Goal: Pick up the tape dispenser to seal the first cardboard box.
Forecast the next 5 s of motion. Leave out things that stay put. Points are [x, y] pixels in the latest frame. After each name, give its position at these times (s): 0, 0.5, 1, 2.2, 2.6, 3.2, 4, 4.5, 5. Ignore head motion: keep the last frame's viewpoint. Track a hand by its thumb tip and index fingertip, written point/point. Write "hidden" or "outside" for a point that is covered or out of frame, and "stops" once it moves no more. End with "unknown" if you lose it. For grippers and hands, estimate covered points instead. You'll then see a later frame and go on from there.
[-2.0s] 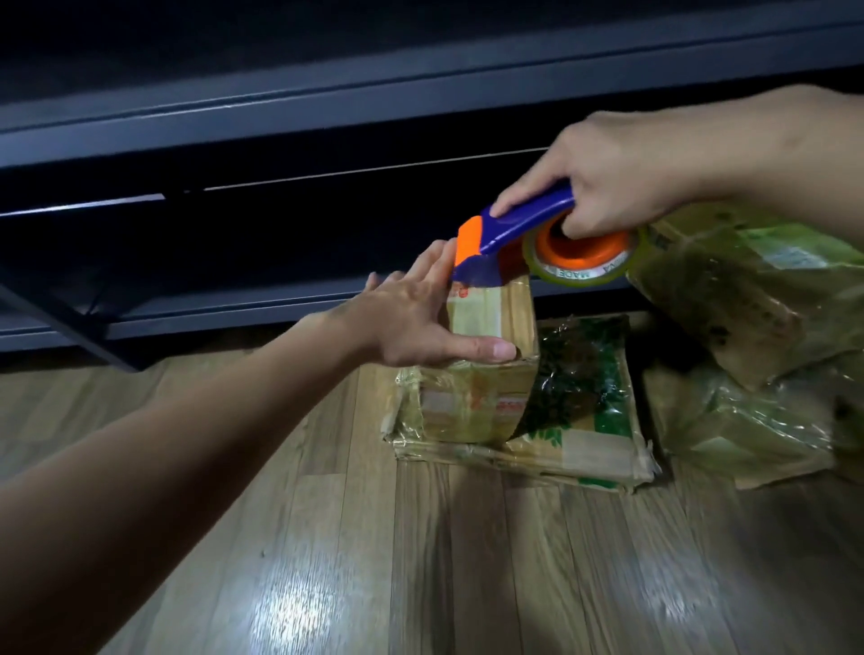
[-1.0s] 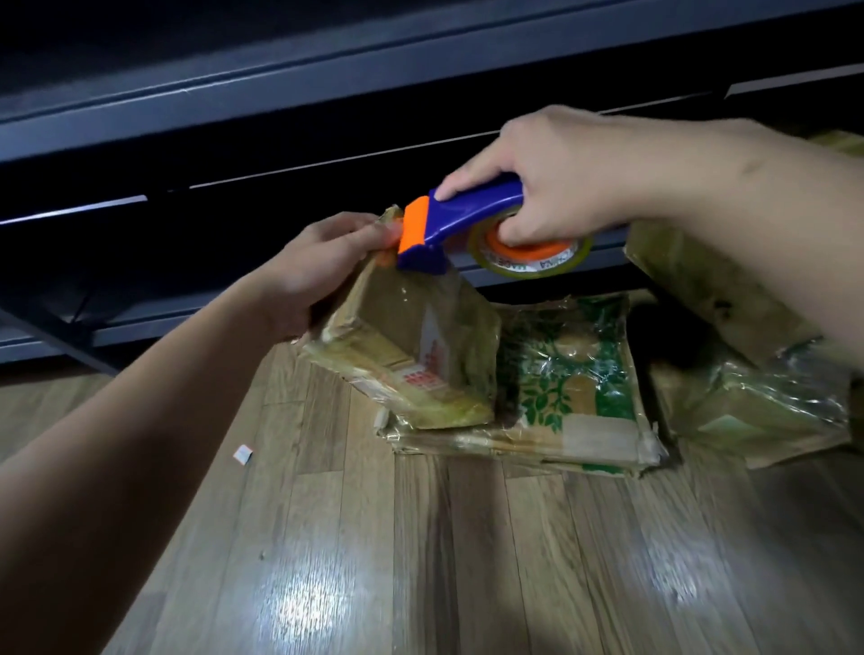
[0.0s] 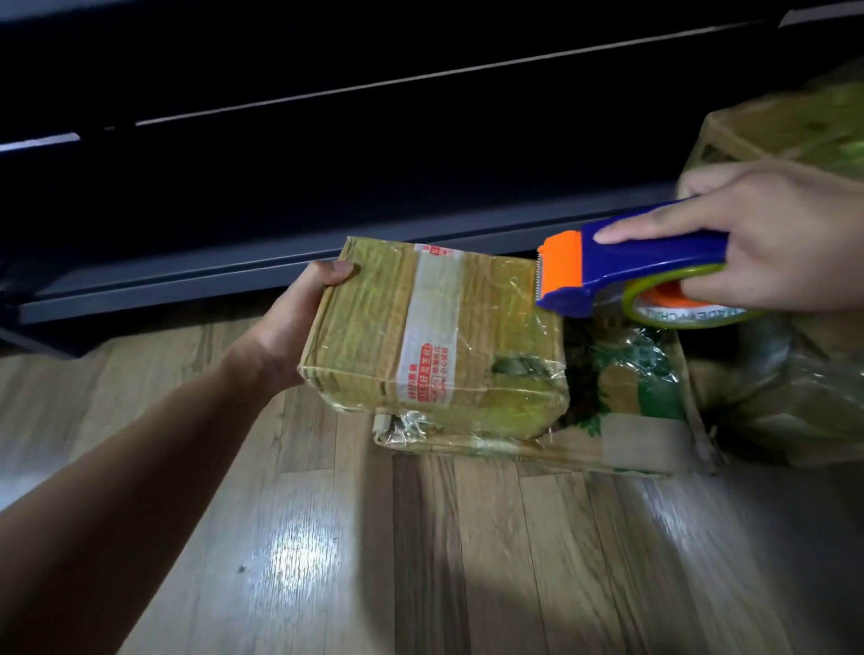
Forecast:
blue and orange tape dispenser: [637, 267] [631, 271] [645, 273] hidden [686, 188] [684, 297] [538, 279] [498, 280] [643, 300]
small taped cardboard box: [435, 335] [450, 338] [445, 340] [545, 373] [535, 370] [485, 368] [465, 364] [454, 374] [453, 374]
left hand: [368, 271]/[404, 285] [530, 422]/[511, 251] [536, 423]/[532, 247] [523, 396]/[446, 179] [604, 416]/[506, 205] [557, 270]/[435, 228] [410, 318]/[420, 308] [507, 400]/[442, 243] [500, 404]/[436, 255]
right hand: [670, 293]/[591, 222] [636, 275]/[564, 221] [656, 267]/[566, 222] unknown

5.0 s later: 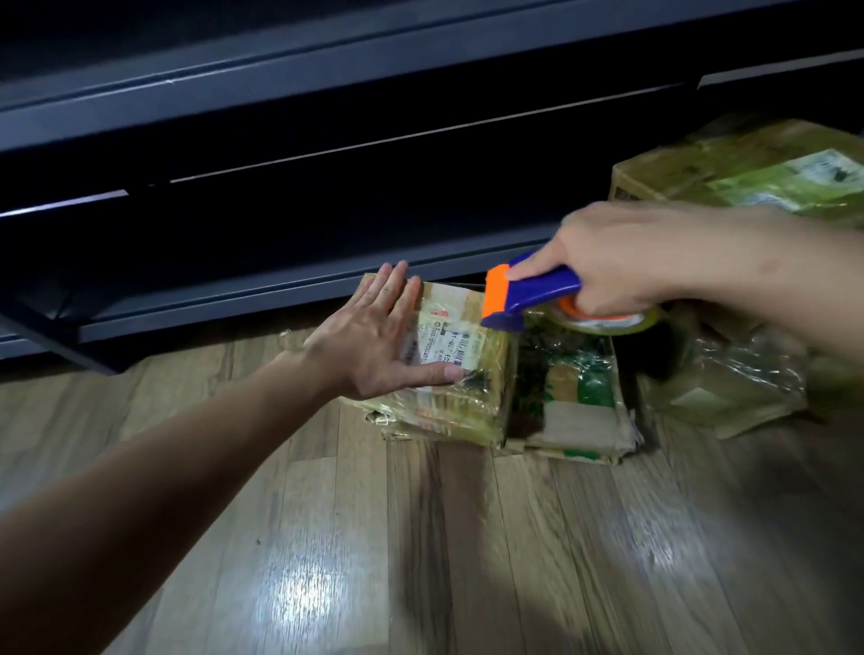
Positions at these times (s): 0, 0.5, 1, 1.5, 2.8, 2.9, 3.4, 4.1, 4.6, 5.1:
blue and orange tape dispenser: [551, 293] [592, 331] [585, 343] [572, 293] [582, 196] [553, 226] [719, 256] [545, 251] [583, 331] [538, 298]
small taped cardboard box: [425, 358] [429, 355] [431, 351] [449, 359] [507, 332] [497, 353] [493, 342] [421, 357] [368, 339] [362, 352]
left hand: [456, 373]/[413, 272] [525, 390]/[490, 281] [524, 393]/[512, 283] [499, 355]/[467, 265] [507, 363]/[493, 208] [497, 378]/[469, 240] [483, 378]/[447, 239] [492, 227]/[467, 202] [328, 272]/[364, 231] [306, 274]/[325, 271]
right hand: [564, 290]/[490, 268] [612, 330]/[547, 281] [598, 363]/[570, 292] [596, 280]/[515, 240] [602, 192]/[508, 147] [568, 224]/[483, 193] [727, 283]/[649, 202] [556, 259]/[486, 211] [600, 344]/[551, 314] [548, 329]/[511, 268]

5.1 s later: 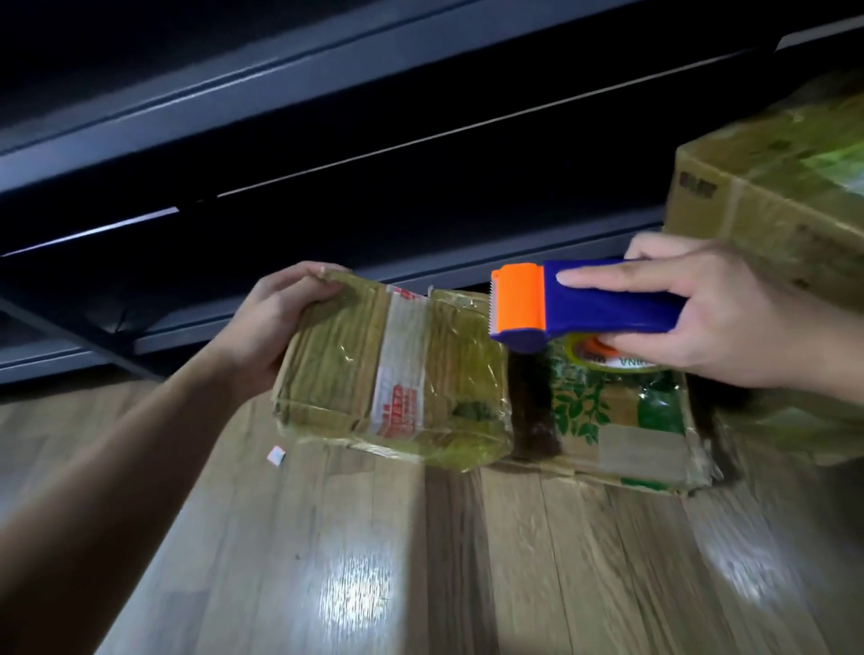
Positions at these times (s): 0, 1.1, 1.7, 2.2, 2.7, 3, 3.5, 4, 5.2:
blue and orange tape dispenser: [591, 308] [767, 359] [749, 300] [810, 309] [724, 281] [703, 253] [691, 302] [689, 299] [741, 339]
small taped cardboard box: [394, 367] [470, 356] [499, 344] [542, 343] [542, 361] stops
left hand: [335, 287]/[354, 282] [493, 239]/[495, 225] [492, 383]/[496, 261] [533, 382]/[501, 310] [554, 387]/[507, 274] [555, 376]/[491, 256] [546, 370]/[506, 285] [564, 389]/[515, 247] [593, 367]/[578, 266]
right hand: [605, 343]/[559, 274] [811, 341]/[717, 362] [856, 333]/[730, 294] outside/[762, 277] [713, 315]/[640, 223] [706, 293]/[626, 183] [697, 340]/[593, 255] [674, 315]/[558, 253] [739, 300]/[650, 237]

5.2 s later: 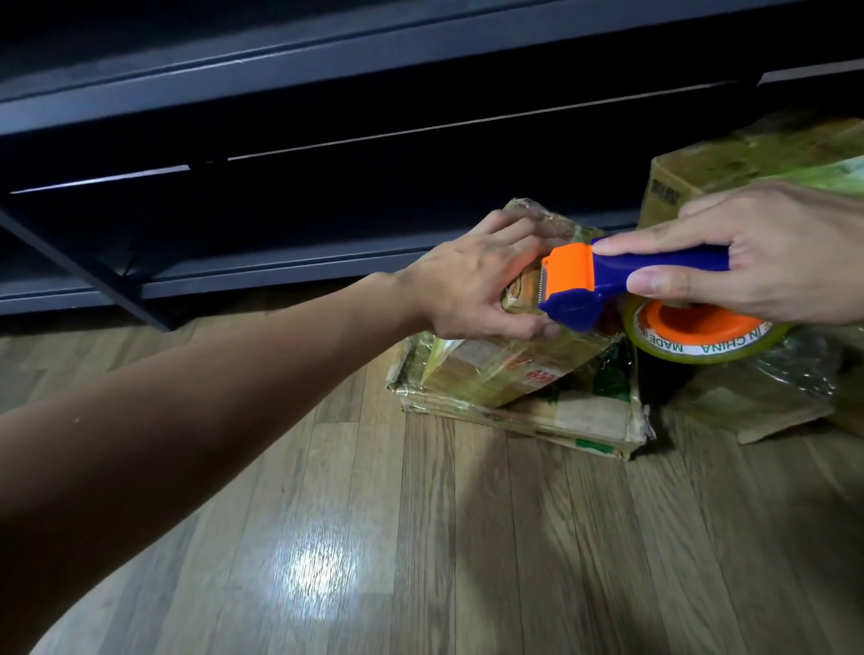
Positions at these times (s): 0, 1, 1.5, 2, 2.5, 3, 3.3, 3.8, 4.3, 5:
blue and orange tape dispenser: [651, 286] [655, 303] [609, 300] [536, 298] [471, 328] [479, 301] [557, 308] [524, 314] [651, 329] [681, 312]
small taped cardboard box: [513, 317] [474, 306] [459, 306] [434, 314] [391, 301] [388, 282] [486, 323] [483, 333] [491, 329] [515, 316]
left hand: [556, 323]/[555, 246] [479, 312]/[477, 234] [452, 325]/[456, 230] [471, 231]/[456, 194] [382, 243]/[380, 197] [343, 262]/[368, 252] [432, 301]/[450, 308] [504, 379]/[478, 266] [498, 369]/[473, 268] [572, 364]/[604, 262]
right hand: [649, 255]/[600, 211] [671, 296]/[619, 237] [611, 311]/[566, 248] [536, 315]/[509, 240] [476, 362]/[453, 291] [481, 333]/[443, 266] [530, 327]/[491, 277] [481, 336]/[465, 280] [631, 333]/[587, 296] [668, 330]/[619, 272]

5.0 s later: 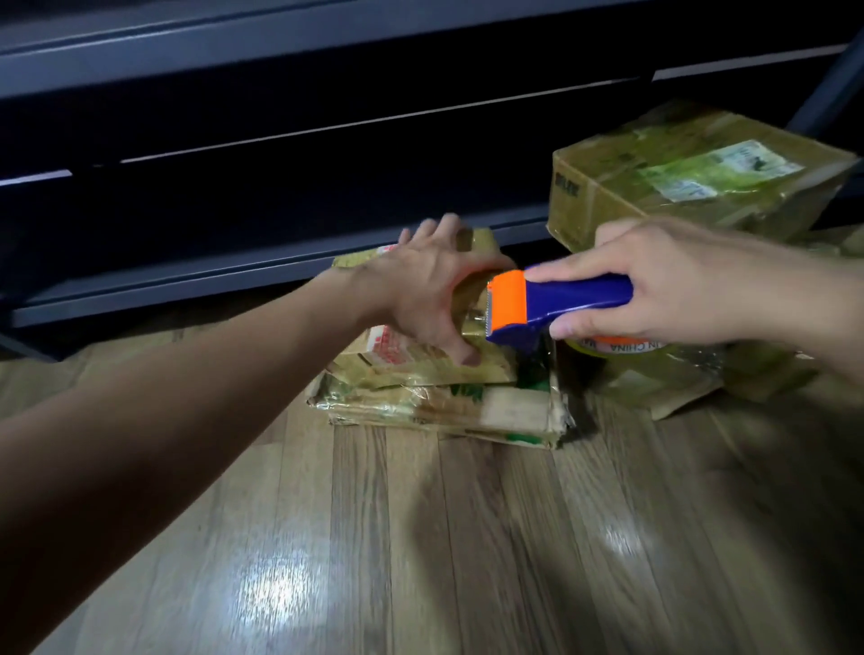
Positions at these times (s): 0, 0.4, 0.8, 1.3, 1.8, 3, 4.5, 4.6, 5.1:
blue and orange tape dispenser: [567, 305] [433, 251] [488, 248] [557, 244] [571, 243] [426, 275] [406, 318] stops
small taped cardboard box: [425, 317] [441, 329] [434, 331] [436, 307] [436, 319] [349, 317] [341, 331] stops
left hand: [483, 363]/[511, 257] [423, 340]/[404, 230] [412, 338]/[419, 220] [413, 335]/[413, 219] [520, 331]/[467, 190] [351, 235]/[325, 186] [334, 307]/[294, 250] [336, 307]/[294, 250] [353, 302]/[325, 242]
right hand: [551, 325]/[511, 267] [405, 283]/[393, 230] unknown

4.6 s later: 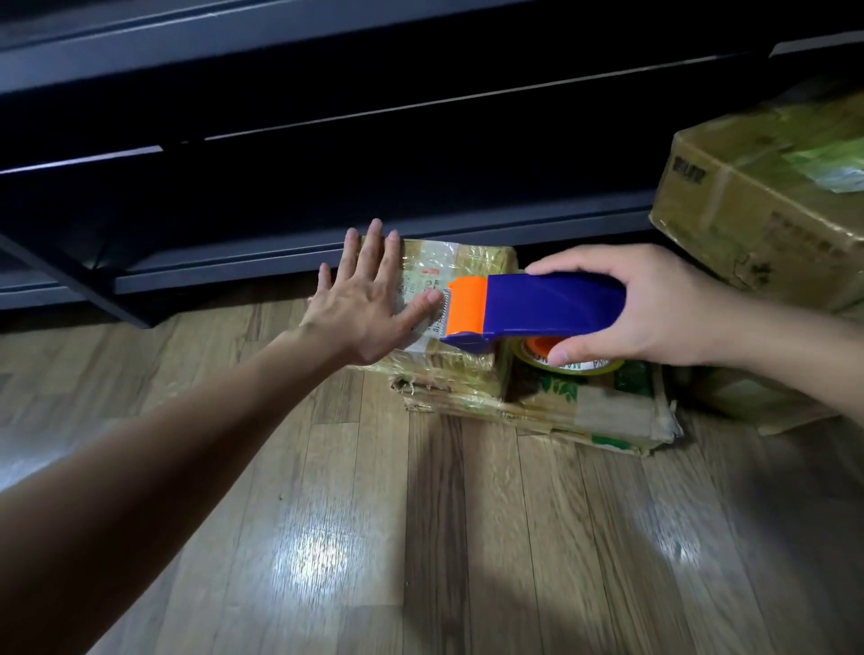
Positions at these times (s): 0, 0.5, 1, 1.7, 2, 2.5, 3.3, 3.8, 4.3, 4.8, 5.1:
blue and orange tape dispenser: [533, 312] [541, 312] [628, 328] [689, 311] [714, 248] [590, 253] [807, 276] [785, 274] [675, 259] [742, 294] [622, 277]
small taped cardboard box: [432, 317] [432, 319] [442, 316] [489, 285] [556, 335] [524, 348] [534, 332] [519, 327] [486, 312] [509, 298] [521, 322]
left hand: [438, 292]/[389, 231] [456, 288]/[424, 224] [450, 293]/[422, 230] [511, 366]/[559, 234] [550, 360]/[511, 230] [531, 350]/[513, 236] [567, 370]/[525, 225] [547, 363]/[608, 237] [544, 345]/[565, 228] [508, 307]/[524, 203] [473, 335]/[447, 271]
right hand: [552, 366]/[523, 277] [539, 348]/[528, 271] [657, 364]/[603, 305] [697, 346]/[656, 282] [727, 227]/[634, 191] [529, 248]/[515, 241] outside/[725, 226] [834, 316]/[739, 240] [686, 304]/[647, 239] [805, 327]/[715, 269] [615, 304]/[592, 250]

